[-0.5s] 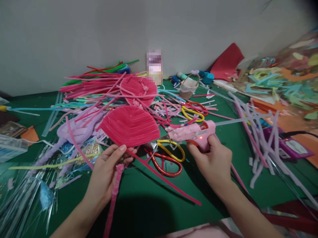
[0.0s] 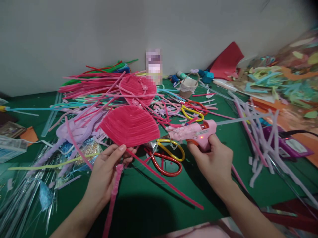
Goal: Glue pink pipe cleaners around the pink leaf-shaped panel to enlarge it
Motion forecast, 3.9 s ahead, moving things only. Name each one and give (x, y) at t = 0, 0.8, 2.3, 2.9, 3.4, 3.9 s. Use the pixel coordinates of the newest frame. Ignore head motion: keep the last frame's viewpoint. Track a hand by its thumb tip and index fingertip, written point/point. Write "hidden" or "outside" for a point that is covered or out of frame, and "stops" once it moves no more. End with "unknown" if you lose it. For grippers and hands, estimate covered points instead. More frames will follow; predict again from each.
pink leaf-shaped panel with stem: (130, 126) (130, 126) (130, 127) (134, 129) (131, 127) (135, 130)
pink hot glue gun: (196, 132) (196, 133) (191, 126) stops
dark pink pipe cleaner: (166, 182) (167, 183) (157, 173) (164, 154) (147, 159) (196, 185)
left hand: (128, 145)/(126, 148) (128, 145)/(127, 147) (127, 144)/(127, 148) (131, 148)/(131, 153) (132, 150)/(134, 152) (134, 152)/(136, 151)
right hand: (192, 141)/(207, 151) (191, 141)/(207, 152) (170, 181)/(162, 180) (187, 156)/(175, 157) (156, 169)/(151, 168) (142, 160)/(134, 155)

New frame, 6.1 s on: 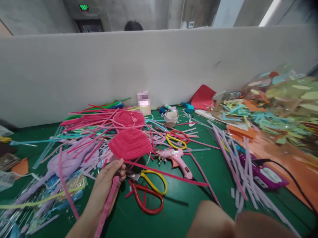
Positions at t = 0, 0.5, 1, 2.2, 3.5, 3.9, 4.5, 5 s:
pink leaf-shaped panel with stem: (130, 144) (128, 143) (130, 144) (134, 147) (135, 154) (121, 163) (128, 185) (127, 198)
dark pink pipe cleaner: (166, 175) (155, 168) (153, 164) (160, 161) (149, 165) (136, 154) (146, 160) (148, 171)
left hand: (124, 159)/(124, 165) (124, 158)/(124, 164) (126, 161)/(125, 167) (128, 165)/(127, 175) (125, 169)/(119, 174) (68, 172)/(96, 186) (122, 173)/(126, 166) (127, 183)/(131, 177)

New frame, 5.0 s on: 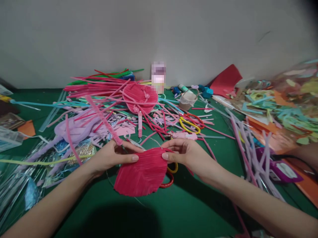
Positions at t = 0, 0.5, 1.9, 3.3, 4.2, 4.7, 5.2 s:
pink leaf-shaped panel with stem: (142, 173) (144, 174) (151, 180) (125, 138) (118, 136) stops
dark pink pipe cleaner: (164, 149) (189, 177) hidden (161, 138) (175, 161) (172, 164) (171, 168)
left hand: (141, 159)/(145, 153) (138, 167)/(132, 148) (157, 187)/(153, 163) (135, 150)/(130, 133) (131, 148)/(129, 140) (130, 150)/(130, 148) (125, 150)/(125, 140)
right hand: (160, 158)/(161, 149) (162, 161)/(161, 154) (156, 175)/(158, 166) (159, 140)/(159, 136) (163, 147)/(157, 139) (162, 144)/(156, 140) (163, 144)/(157, 144)

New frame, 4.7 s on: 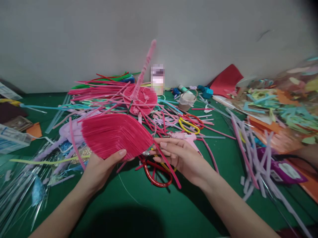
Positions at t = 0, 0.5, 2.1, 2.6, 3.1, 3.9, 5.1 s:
pink leaf-shaped panel with stem: (117, 136) (119, 138) (123, 139) (113, 135) (116, 141) (128, 150) (127, 148)
large red and yellow scissors: (155, 166) (155, 166) (152, 166) (169, 179) (170, 174) (171, 164) (168, 163)
dark pink pipe cleaner: (168, 163) (167, 167) (161, 165) (160, 120) (173, 132) (188, 152) (182, 148)
left hand: (128, 149)/(129, 148) (124, 150)/(124, 140) (116, 141)/(118, 132) (106, 145)/(104, 129) (113, 150)/(112, 132) (127, 158)/(125, 138) (130, 158)/(121, 132)
right hand: (159, 144)/(153, 140) (159, 143)/(154, 144) (155, 169)/(153, 158) (158, 198)/(154, 166) unknown

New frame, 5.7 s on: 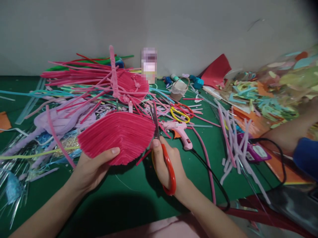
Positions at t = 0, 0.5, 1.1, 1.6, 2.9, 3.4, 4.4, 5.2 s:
pink leaf-shaped panel with stem: (117, 138) (96, 131) (103, 133) (118, 144) (119, 145) (118, 145) (121, 148) (147, 137)
large red and yellow scissors: (160, 150) (140, 169) (138, 170) (145, 173) stops
left hand: (121, 146)/(110, 122) (97, 140)/(86, 116) (102, 143)/(98, 120) (112, 155)/(115, 133) (116, 154)/(115, 131) (116, 153)/(115, 131) (117, 156)/(118, 132) (113, 135)/(99, 144)
right hand: (154, 137)/(154, 150) (136, 169)/(143, 160) (140, 170)/(136, 163) (163, 131)/(157, 130) (159, 132)/(159, 139) (160, 132)/(158, 139) (155, 140)/(149, 139) (171, 133)/(170, 136)

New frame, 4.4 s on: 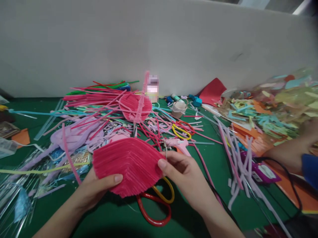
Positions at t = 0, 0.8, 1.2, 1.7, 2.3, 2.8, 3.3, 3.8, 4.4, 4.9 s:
pink leaf-shaped panel with stem: (129, 166) (151, 156) (150, 156) (126, 146) (116, 143) (119, 146) (117, 147) (123, 148) (117, 147) (118, 148)
pink hot glue gun: (178, 145) (178, 145) (178, 145) (178, 145) (177, 145) (201, 137) (195, 141) (188, 147) (197, 140) (191, 145)
left hand: (125, 173)/(125, 150) (121, 153)/(108, 161) (120, 151)/(115, 154) (127, 159)/(135, 154) (115, 152)/(114, 138) (118, 150)/(120, 141) (111, 145)/(116, 140) (115, 148)/(135, 144) (111, 152)/(127, 167) (116, 149)/(127, 153)
right hand: (159, 159)/(154, 157) (173, 152)/(172, 154) (173, 153)/(172, 152) (143, 166)/(145, 158) (175, 153)/(185, 150) (192, 143)/(214, 139) unknown

